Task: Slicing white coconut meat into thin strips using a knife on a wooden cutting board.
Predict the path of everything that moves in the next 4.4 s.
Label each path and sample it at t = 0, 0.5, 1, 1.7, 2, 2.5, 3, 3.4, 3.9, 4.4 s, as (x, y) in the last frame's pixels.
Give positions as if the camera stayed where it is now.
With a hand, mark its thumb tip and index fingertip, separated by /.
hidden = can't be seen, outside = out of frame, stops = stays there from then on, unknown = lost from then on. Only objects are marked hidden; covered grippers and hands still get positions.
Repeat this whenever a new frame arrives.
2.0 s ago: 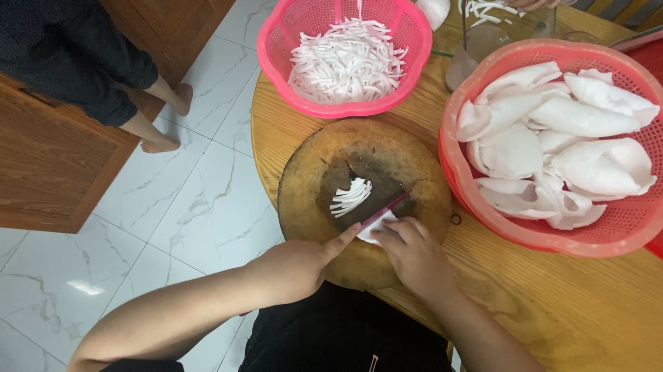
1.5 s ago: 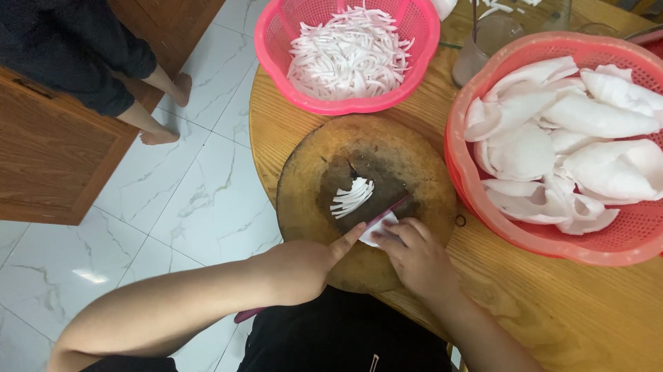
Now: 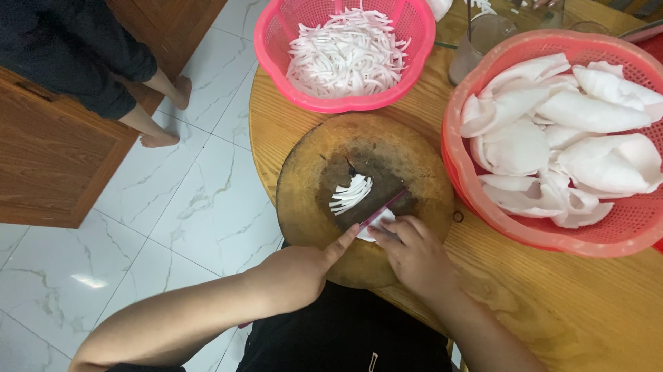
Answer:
purple kitchen knife: (365, 222) (385, 204) (366, 209) (367, 225) (372, 220) (377, 212) (341, 203) (328, 195) (315, 186) (313, 186)
left hand: (312, 275)/(357, 224) (334, 255)/(372, 206) (329, 252)/(354, 209) (317, 276)/(359, 227) (312, 279)/(362, 225) (341, 251)/(368, 204) (324, 232)/(346, 199) (312, 224)/(320, 171) (306, 218)/(308, 166) (306, 219)/(306, 166)
right hand: (388, 243)/(370, 229) (381, 245)/(371, 237) (380, 246)/(374, 236) (378, 245)/(372, 232) (380, 246)/(373, 236) (381, 242)/(374, 235) (385, 241)/(381, 231) (377, 229)/(377, 205) (356, 208)/(345, 182) (353, 195)/(346, 172)

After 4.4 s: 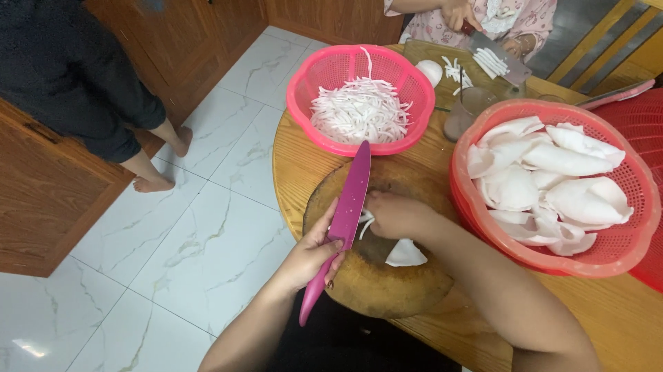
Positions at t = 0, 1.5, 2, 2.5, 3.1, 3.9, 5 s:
purple kitchen knife: (346, 215) (332, 135) (342, 175) (356, 232) (386, 241) (390, 240) (395, 241)
left hand: (340, 245)/(339, 198) (330, 142)/(330, 118) (336, 185)/(343, 162) (348, 257)/(348, 216) (340, 283)/(376, 244) (343, 284)/(381, 240) (350, 283)/(385, 242)
right hand: (375, 227)/(366, 207) (422, 251)/(425, 221) (414, 258)/(416, 229) (409, 260)/(402, 255) (403, 262)/(398, 254) (403, 264)/(391, 249) (403, 265)/(395, 254)

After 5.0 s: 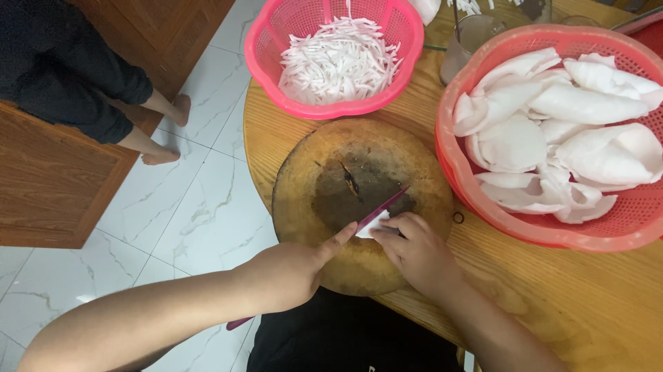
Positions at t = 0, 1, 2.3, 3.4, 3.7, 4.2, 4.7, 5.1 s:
purple kitchen knife: (362, 222) (375, 209) (372, 216) (363, 226) (365, 224) (378, 212) (367, 223) (362, 230)
left hand: (307, 272)/(352, 223) (335, 251)/(365, 204) (319, 270)/(359, 219) (309, 279)/(356, 225) (306, 280)/(358, 223) (341, 257)/(369, 208) (313, 275)/(359, 221) (306, 284)/(353, 231)

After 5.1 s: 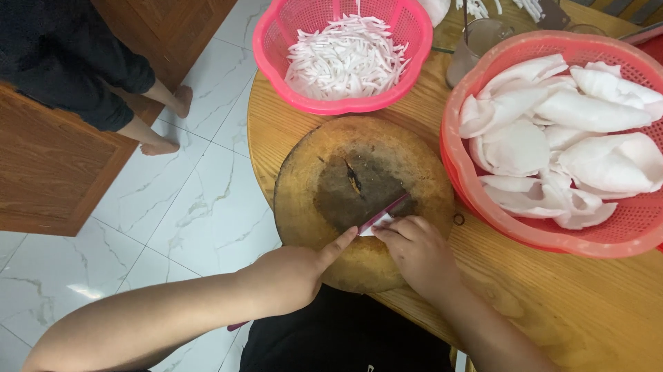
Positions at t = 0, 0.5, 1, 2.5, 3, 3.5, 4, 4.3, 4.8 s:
purple kitchen knife: (364, 226) (379, 213) (371, 220) (372, 214) (365, 226) (368, 224) (382, 211) (379, 214) (365, 231)
left hand: (307, 277)/(355, 227) (322, 262)/(374, 212) (318, 271)/(365, 219) (330, 262)/(359, 216) (311, 276)/(359, 228) (313, 274)/(363, 223) (328, 252)/(369, 204) (330, 260)/(366, 212) (309, 282)/(357, 233)
right hand: (383, 241)/(373, 230) (384, 243)/(373, 230) (384, 240)/(376, 233) (396, 228)/(377, 219) (384, 238)/(379, 231) (389, 240)/(378, 231) (391, 233)/(380, 227) (389, 233)/(379, 226) (383, 238)/(380, 232)

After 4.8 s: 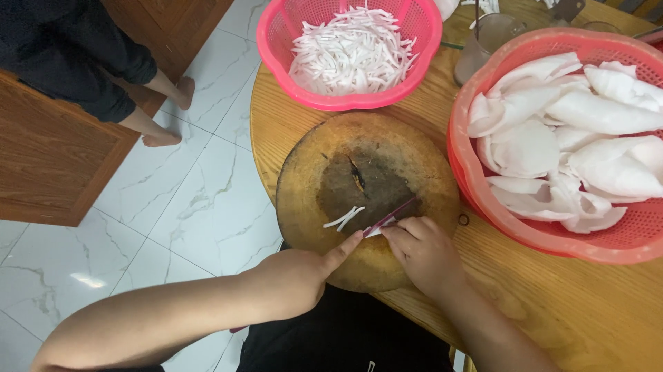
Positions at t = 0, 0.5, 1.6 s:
purple kitchen knife: (369, 230) (386, 217) (370, 231)
left hand: (311, 280)/(361, 232) (336, 262)/(376, 217) (293, 276)/(363, 234)

